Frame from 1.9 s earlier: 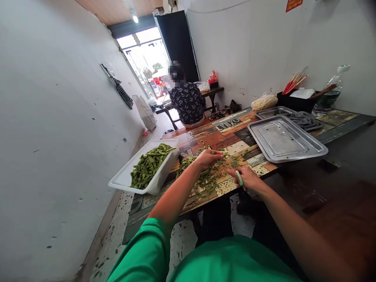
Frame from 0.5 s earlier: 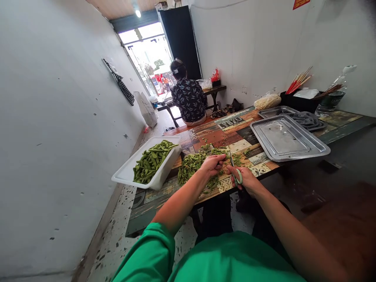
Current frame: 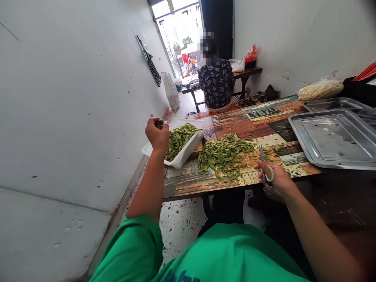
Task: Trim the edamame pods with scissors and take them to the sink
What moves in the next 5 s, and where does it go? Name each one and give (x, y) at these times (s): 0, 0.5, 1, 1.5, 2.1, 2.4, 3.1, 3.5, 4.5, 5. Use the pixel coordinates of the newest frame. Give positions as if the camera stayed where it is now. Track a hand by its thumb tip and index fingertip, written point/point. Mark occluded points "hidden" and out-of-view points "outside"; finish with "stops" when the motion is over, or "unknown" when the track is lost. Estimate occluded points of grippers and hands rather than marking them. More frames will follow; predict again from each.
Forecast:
scissors with pale green handles: (265, 167) (268, 170) (316, 183) (284, 177) (263, 174) (263, 175) (260, 176) (260, 176) (228, 149) (269, 142)
green edamame pod: hidden hidden hidden (267, 158) (250, 156) (251, 159) (250, 160) (249, 162) hidden hidden
left hand: (167, 123)/(164, 120) (227, 161)/(230, 163) (275, 151)/(280, 151) (271, 161)/(266, 160) (254, 157)/(249, 152) (255, 157)/(248, 154) (251, 157)/(245, 157) (254, 158)/(247, 160) (181, 170)/(178, 172) (185, 172)/(184, 170)
right hand: (257, 160)/(256, 168) (263, 163)/(259, 170) (303, 175)/(293, 182) (266, 169)/(272, 179) (251, 169)/(254, 177) (250, 170)/(253, 178) (248, 173)/(254, 180) (247, 172)/(253, 180) (225, 151)/(231, 149) (266, 143)/(270, 142)

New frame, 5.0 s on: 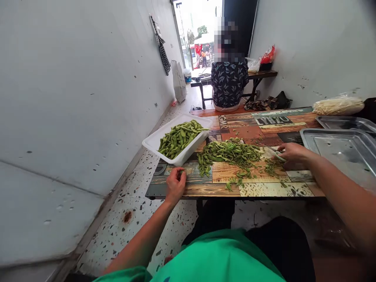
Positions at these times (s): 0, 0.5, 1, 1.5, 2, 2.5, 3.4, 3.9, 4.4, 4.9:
scissors with pale green handles: (277, 154) (276, 148) (276, 148) (276, 148) (273, 144) (274, 148) (274, 129) (271, 138) (276, 132) (274, 137)
left hand: (185, 172)/(185, 170) (187, 174)/(188, 174) (230, 148)/(230, 156) (262, 155)/(261, 163) (256, 162)/(256, 164) (256, 157)/(254, 155) (253, 141)/(251, 147) (250, 141)/(248, 147) (249, 140)/(249, 145) (257, 143)/(255, 148)
right hand: (273, 155)/(278, 154) (239, 155)/(240, 161) (232, 135)/(237, 150) (259, 160)/(263, 165) (276, 152)/(276, 150) (285, 156)/(280, 153) (274, 129)/(269, 145) (266, 144)/(266, 154) (273, 139)/(271, 149) (269, 145)/(272, 153)

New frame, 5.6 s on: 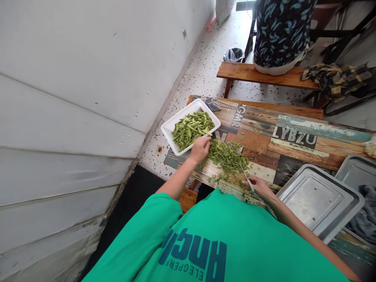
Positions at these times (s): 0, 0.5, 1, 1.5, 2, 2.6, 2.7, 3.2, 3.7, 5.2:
green edamame pod: hidden hidden (218, 151) (235, 160) (239, 162) (239, 166) (238, 167) (239, 165) (242, 169) hidden
left hand: (208, 142)/(210, 137) (215, 148)/(215, 142) (221, 149)/(222, 150) (238, 161)/(234, 159) (241, 163)/(239, 162) (242, 168)/(238, 167) (244, 170)/(238, 168) (239, 162)/(236, 163) (243, 165)/(241, 168) (241, 163)/(235, 166)
right hand: (241, 183)/(245, 184) (243, 184)/(248, 185) (243, 182)/(246, 183) (239, 175)/(242, 172) (241, 177)/(243, 176) (240, 180)/(243, 182) (240, 180)/(243, 183) (242, 183)/(244, 184) (243, 181)/(244, 183) (238, 177)/(241, 179)

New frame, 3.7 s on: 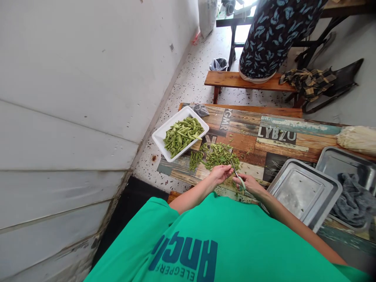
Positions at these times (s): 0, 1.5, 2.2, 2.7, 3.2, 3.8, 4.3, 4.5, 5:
green edamame pod: hidden hidden hidden hidden hidden (215, 160) (225, 168) (225, 169) (228, 166)
left hand: (232, 165)/(230, 167) (230, 163)/(225, 166) (232, 166)/(228, 168) (205, 162)/(205, 162) (189, 149)/(189, 154) (217, 160)/(213, 164) (227, 171)/(223, 174) (227, 171)/(223, 173) (231, 166)/(225, 166)

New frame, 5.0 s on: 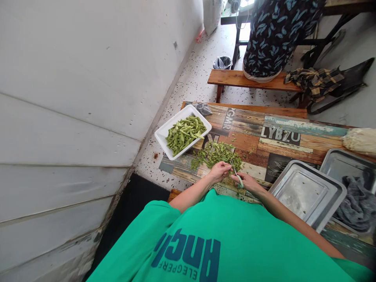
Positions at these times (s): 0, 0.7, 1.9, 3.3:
left hand: (233, 166)/(227, 166) (185, 133)/(181, 124) (231, 167)/(228, 168) (206, 164)/(206, 164)

